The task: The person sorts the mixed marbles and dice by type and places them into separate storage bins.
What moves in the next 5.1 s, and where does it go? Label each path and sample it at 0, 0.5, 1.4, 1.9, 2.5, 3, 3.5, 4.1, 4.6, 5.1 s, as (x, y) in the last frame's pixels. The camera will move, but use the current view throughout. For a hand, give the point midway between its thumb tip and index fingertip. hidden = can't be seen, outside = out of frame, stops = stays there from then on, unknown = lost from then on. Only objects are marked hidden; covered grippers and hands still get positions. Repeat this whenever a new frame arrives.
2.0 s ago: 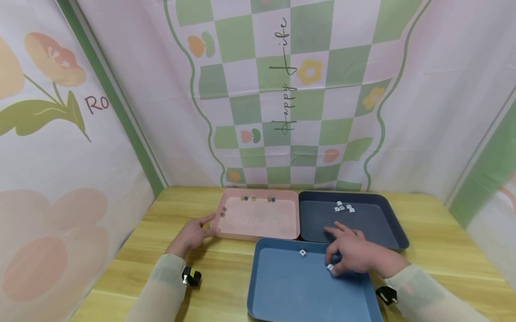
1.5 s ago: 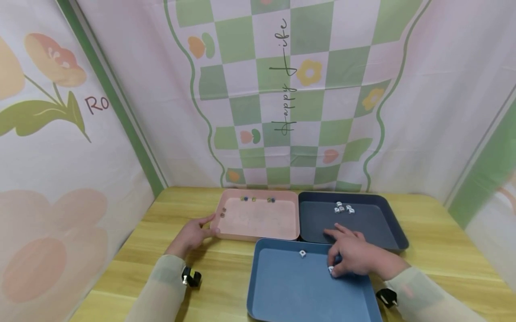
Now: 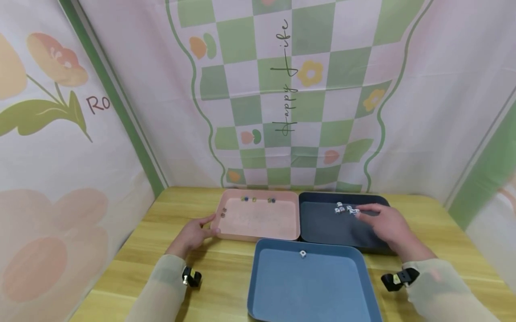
small white die: (356, 212) (342, 218) stops
right hand: (365, 211) (372, 204) (375, 200) (362, 197) (339, 208) (321, 232) (316, 247) (316, 258) stops

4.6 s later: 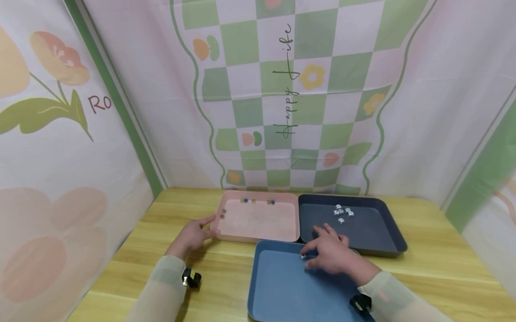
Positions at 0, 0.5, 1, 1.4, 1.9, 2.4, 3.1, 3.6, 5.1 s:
small white die: (302, 256) (304, 257) (307, 258) (308, 259) (308, 260) (308, 259) (312, 234) (329, 211) (333, 218)
right hand: (315, 262) (316, 262) (317, 262) (318, 262) (319, 263) (318, 262) (322, 233) (338, 211) (350, 198)

